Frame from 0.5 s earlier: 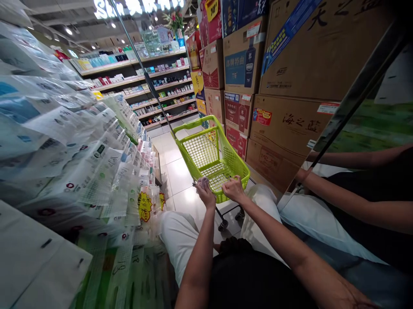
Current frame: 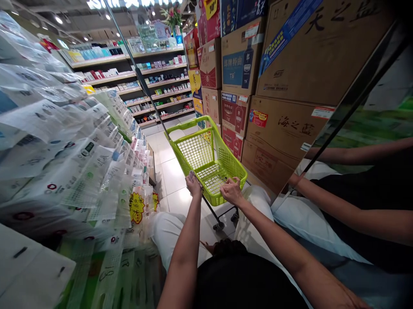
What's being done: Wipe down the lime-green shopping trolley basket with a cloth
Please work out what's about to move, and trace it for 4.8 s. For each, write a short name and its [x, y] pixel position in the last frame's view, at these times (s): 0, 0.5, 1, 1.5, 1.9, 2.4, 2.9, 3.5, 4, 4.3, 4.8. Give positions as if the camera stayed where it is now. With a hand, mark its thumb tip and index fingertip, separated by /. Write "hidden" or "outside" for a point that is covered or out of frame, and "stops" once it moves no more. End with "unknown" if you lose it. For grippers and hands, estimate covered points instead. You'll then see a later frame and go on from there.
small greyish-purple cloth: [192, 177] [195, 182] [201, 189] [197, 184] [195, 181] [193, 174] [193, 180] [193, 173] [183, 170] [203, 180] [195, 176]
left hand: [193, 176]/[193, 176] [196, 180]/[196, 178] [201, 189]/[201, 187] unknown
right hand: [222, 187]/[224, 195] [225, 187]/[227, 195] [226, 188]/[229, 196] [226, 188]/[229, 196] [227, 188]/[230, 195] [227, 189]/[231, 197] [222, 190]/[222, 197] [222, 191]/[225, 199] [230, 193]/[231, 201] [232, 193]/[235, 201] [220, 195]/[218, 191]

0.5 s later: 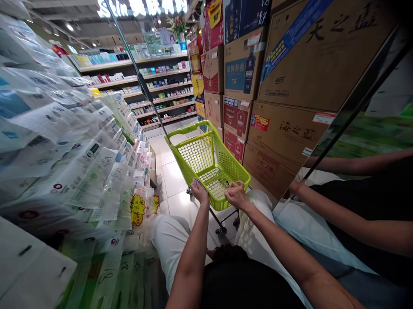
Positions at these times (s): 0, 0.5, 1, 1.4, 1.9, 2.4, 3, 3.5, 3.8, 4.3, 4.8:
small greyish-purple cloth: [196, 184] [201, 191] [198, 186] [195, 183] [194, 176] [193, 182] [194, 174] [184, 172] [204, 182] [196, 178] [191, 175]
left hand: [197, 182]/[197, 180] [202, 191]/[201, 189] unknown
right hand: [225, 190]/[228, 198] [227, 191]/[230, 199] [227, 191]/[230, 199] [228, 190]/[231, 198] [228, 191]/[232, 200] [223, 193]/[223, 200] [223, 194]/[225, 201] [230, 196]/[232, 204] [232, 195]/[236, 204] [220, 197]/[219, 194] [221, 196]/[222, 196]

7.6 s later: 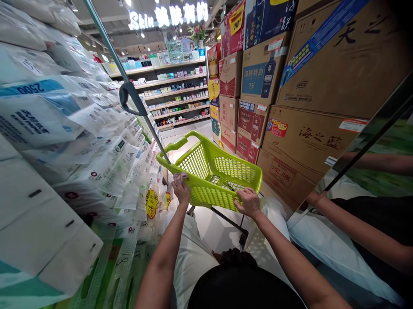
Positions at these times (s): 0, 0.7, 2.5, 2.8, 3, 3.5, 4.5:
small greyish-purple cloth: [180, 178] [185, 176] hidden hidden [195, 179] [184, 172] [177, 173]
right hand: [236, 198]/[236, 197] [236, 198]/[237, 197] [216, 192]/[224, 191] stops

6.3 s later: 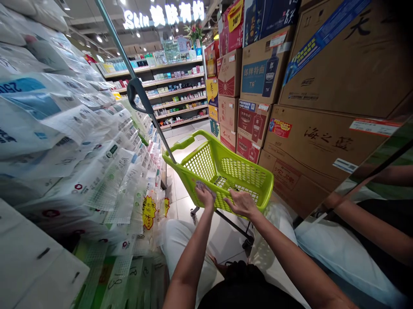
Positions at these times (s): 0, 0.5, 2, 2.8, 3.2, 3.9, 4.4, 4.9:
small greyish-purple cloth: [201, 186] hidden [193, 174] [197, 177] [191, 175] [207, 180] [210, 180] [185, 178]
right hand: [225, 197]/[232, 197] [228, 197]/[234, 197] [229, 199]/[236, 198] [233, 193]/[237, 194] [226, 187]/[229, 181] [228, 192]/[227, 182] stops

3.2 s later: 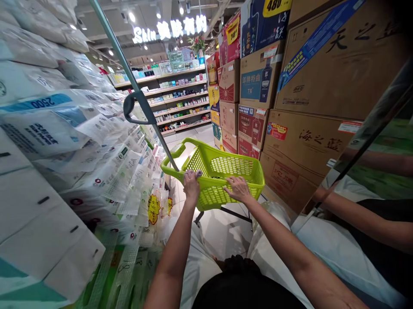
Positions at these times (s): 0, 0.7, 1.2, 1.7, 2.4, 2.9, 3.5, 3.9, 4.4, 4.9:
small greyish-purple cloth: [193, 174] [208, 179] [211, 180] [187, 177] [188, 190] [191, 190] [193, 191] [201, 193] [205, 194] [178, 178]
left hand: [195, 178]/[197, 173] [207, 183]/[210, 176] [208, 184]/[211, 177] [187, 178]/[187, 173] [191, 189]/[182, 185] [195, 188]/[184, 186] [198, 191]/[192, 189] [203, 193]/[201, 190] [209, 195]/[208, 193] [178, 176]/[174, 172]
right hand: [226, 186]/[228, 180] [227, 191]/[227, 181] [228, 191]/[228, 182] [229, 191]/[228, 182] [232, 191]/[230, 181] [231, 191]/[229, 182] [231, 191]/[230, 182] [233, 192]/[231, 183] [235, 192]/[233, 183] [237, 192]/[234, 183]

